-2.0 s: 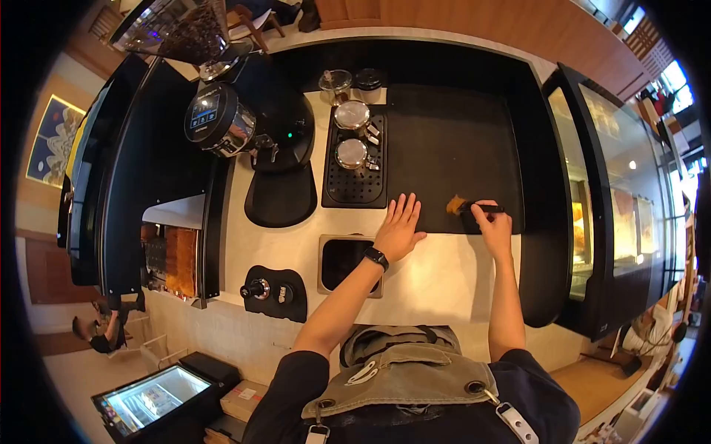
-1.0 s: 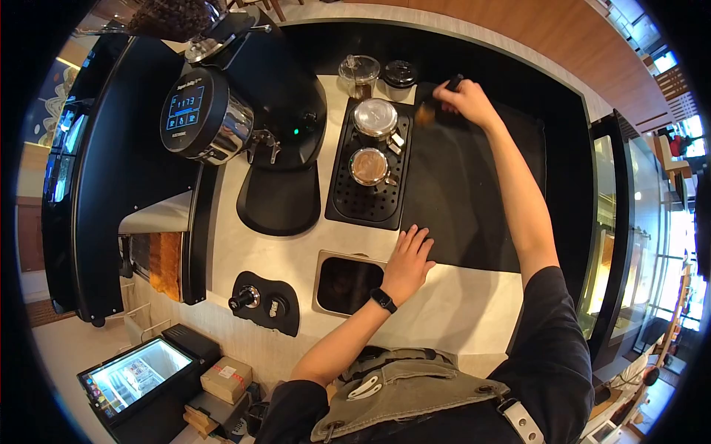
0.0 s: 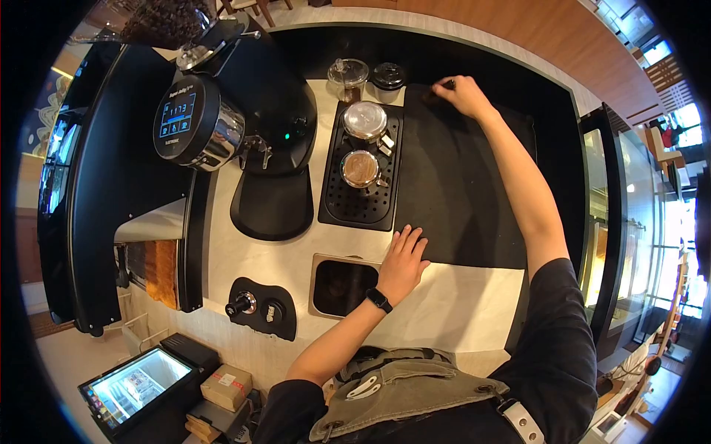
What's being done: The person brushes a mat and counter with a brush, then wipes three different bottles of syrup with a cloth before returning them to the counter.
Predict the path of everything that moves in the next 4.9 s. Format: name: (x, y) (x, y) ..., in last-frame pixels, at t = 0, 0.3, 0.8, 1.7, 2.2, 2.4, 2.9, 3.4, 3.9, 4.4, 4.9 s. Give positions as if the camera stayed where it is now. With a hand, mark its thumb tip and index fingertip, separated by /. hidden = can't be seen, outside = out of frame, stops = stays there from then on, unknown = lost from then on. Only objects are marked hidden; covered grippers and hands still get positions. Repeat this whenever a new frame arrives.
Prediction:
small black-handled brush: (441, 89) (438, 91) (468, 91) (494, 105) (508, 147) (517, 129) (533, 121) (527, 170) (518, 155) (507, 144) (461, 161)
left hand: (427, 263)/(425, 241) (426, 262)/(424, 240) (433, 253)/(427, 237) (445, 120)/(451, 103) (445, 121)/(451, 103) (445, 121)/(451, 103) (443, 123)/(451, 102) (444, 122)/(451, 102) (446, 119)/(453, 102) (438, 113)/(450, 102) (437, 105)/(441, 103)
right hand: (437, 89)/(446, 92) (436, 90)/(437, 88) (466, 88)/(473, 92) (495, 103)/(493, 103) (506, 131)/(509, 135) (516, 127)/(520, 131) (529, 129)/(538, 128) (525, 149)/(528, 157) (520, 153)/(520, 157) (508, 137)/(507, 143) (465, 145)/(464, 160)

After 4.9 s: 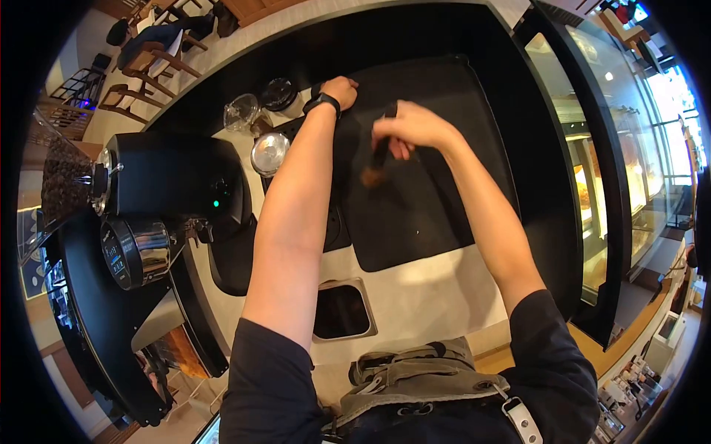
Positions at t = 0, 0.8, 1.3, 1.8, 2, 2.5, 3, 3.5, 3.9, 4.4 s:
small black-handled brush: (381, 149) (349, 142) (410, 106) (398, 139) (437, 140) (457, 93) (492, 146) (497, 150) (483, 181) (448, 125)
left hand: (347, 91)/(354, 85) (353, 79)/(351, 82) (370, 110)/(367, 84) (365, 112)/(364, 93) (369, 117)/(372, 95) (403, 134)/(408, 109) stops
right hand: (376, 131)/(385, 145) (346, 147)/(350, 156) (411, 99)/(411, 116) (394, 141)/(400, 149) (434, 133)/(437, 141) (456, 90)/(458, 97) (477, 129)/(491, 142) (484, 142)/(499, 158) (479, 160)/(485, 171) (448, 121)/(446, 133)

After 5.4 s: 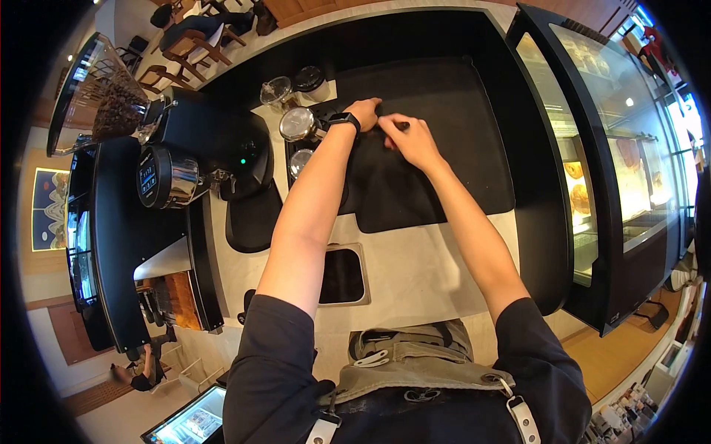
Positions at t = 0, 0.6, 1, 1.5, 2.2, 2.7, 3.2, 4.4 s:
small black-handled brush: (394, 127) (383, 225) (405, 231) (431, 135) (487, 144) (498, 167) (491, 187) (505, 208)
left hand: (367, 117)/(379, 100) (368, 109)/(375, 94) (372, 117)/(391, 109) (385, 118)/(402, 103) (410, 123)/(419, 105) (411, 120)/(418, 104) stops
right hand: (384, 121)/(382, 130) (375, 222)/(382, 226) (401, 225)/(408, 232) (432, 130)/(428, 136) (482, 142)/(491, 154) (493, 168)/(496, 172) (491, 174)/(495, 186) (493, 193)/(504, 203)

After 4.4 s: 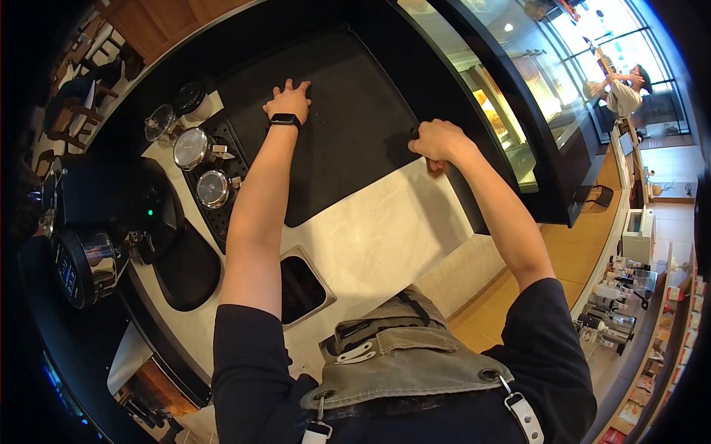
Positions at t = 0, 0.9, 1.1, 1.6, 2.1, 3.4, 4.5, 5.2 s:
small black-handled brush: (428, 153) (414, 160) (402, 117) (379, 114) (379, 127) (321, 201) (321, 191) (408, 181)
left hand: (305, 101)/(306, 82) (301, 97)/(302, 82) (282, 111)/(282, 97) (317, 193)/(310, 173) (322, 210)/(310, 184) (274, 231)/(279, 217) (294, 169)/(301, 141) (293, 168)/(300, 141)
right hand: (411, 142)/(425, 149) (412, 159)/(414, 165) (405, 106)/(402, 118) (382, 106)/(377, 114) (376, 129)/(372, 129) (315, 186)/(321, 196) (324, 201)/(332, 207) (394, 169)/(403, 174)

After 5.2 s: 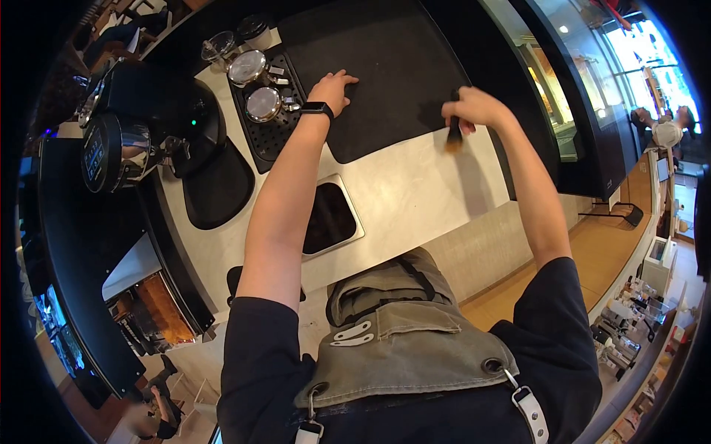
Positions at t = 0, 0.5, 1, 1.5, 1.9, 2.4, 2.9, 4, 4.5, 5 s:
small black-handled brush: (455, 125) (460, 79) (473, 90) (500, 169) (506, 185) (481, 197) (458, 185) (382, 229) (386, 284) (383, 197)
left hand: (345, 101)/(355, 78) (345, 100)/(356, 78) (346, 100)/(356, 78) (341, 115)/(353, 92) (371, 139)/(372, 125) (373, 244)/(373, 230) (414, 299)/(409, 286) (371, 347)/(358, 334) (351, 344)/(340, 328) (344, 330)/(335, 319)
right hand: (444, 110)/(452, 119) (453, 74)/(462, 84) (471, 95)/(481, 107) (492, 154)/(498, 157) (499, 181)/(507, 179) (482, 199)/(482, 198) (456, 190)/(455, 183) (377, 236)/(379, 225) (375, 280)/(387, 274) (378, 199)/(382, 194)

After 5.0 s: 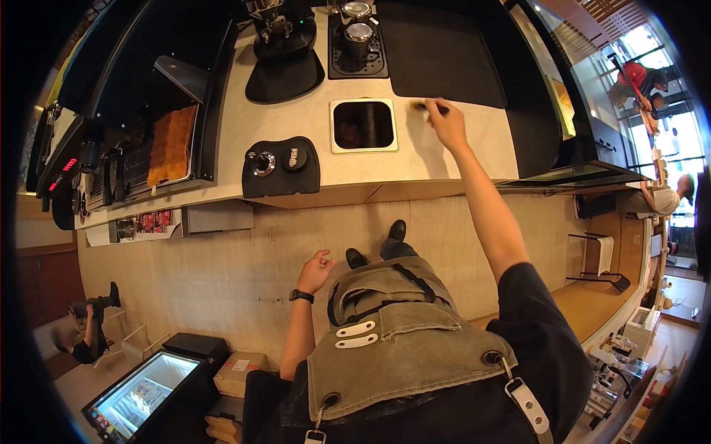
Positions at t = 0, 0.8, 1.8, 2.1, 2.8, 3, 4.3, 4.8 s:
small black-handled brush: (430, 107) (465, 140) (513, 120) (521, 184) (515, 179) (500, 116) (421, 127) (411, 99)
left hand: (335, 261)/(328, 251) (341, 235)/(339, 234) (363, 238)/(360, 236) (364, 229)/(363, 226) (363, 231)/(361, 229) (357, 234)/(356, 232) (315, 235)/(315, 235) (309, 232)/(309, 230)
right hand: (428, 102)/(427, 110) (463, 140)/(462, 139) (508, 119)/(510, 117) (519, 178)/(522, 178) (515, 167)/(513, 174) (500, 113)/(495, 115) (418, 125)/(421, 137) (402, 91)/(412, 100)

